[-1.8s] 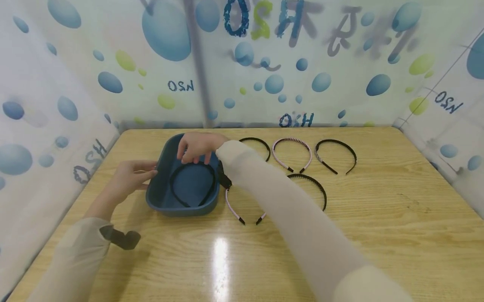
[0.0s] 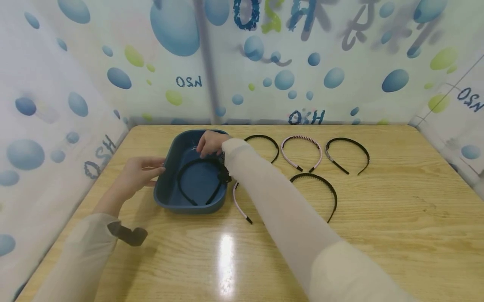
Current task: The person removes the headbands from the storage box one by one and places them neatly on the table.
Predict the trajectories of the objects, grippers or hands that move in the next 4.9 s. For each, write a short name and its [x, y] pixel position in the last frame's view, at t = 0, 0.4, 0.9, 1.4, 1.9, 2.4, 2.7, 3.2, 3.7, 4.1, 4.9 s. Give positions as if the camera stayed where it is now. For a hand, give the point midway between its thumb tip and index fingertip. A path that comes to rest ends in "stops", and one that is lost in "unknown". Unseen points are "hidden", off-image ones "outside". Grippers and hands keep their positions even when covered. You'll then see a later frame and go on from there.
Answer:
black toothed headband: [200, 180] [200, 180] [199, 181] [200, 181] [203, 179] [205, 176] [205, 172] [204, 163] [209, 155] [224, 153] [268, 152]
right hand: [194, 154] [198, 156] [200, 158] [201, 158] [202, 156] [202, 151] [200, 144] [198, 134] [202, 125] [215, 121] [263, 122]

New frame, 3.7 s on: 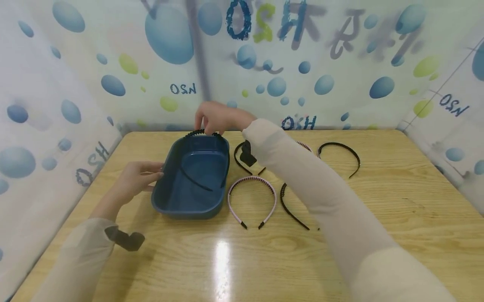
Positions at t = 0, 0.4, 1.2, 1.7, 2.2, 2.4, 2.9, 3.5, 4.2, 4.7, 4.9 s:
black toothed headband: [203, 159] [217, 157] [261, 156] [288, 157] [305, 158] [312, 158] [329, 159] [343, 169] [354, 185] [360, 196] [361, 200]
right hand: [196, 130] [209, 127] [256, 127] [287, 128] [306, 129] [313, 130] [331, 132] [344, 144] [351, 162] [356, 172] [357, 175]

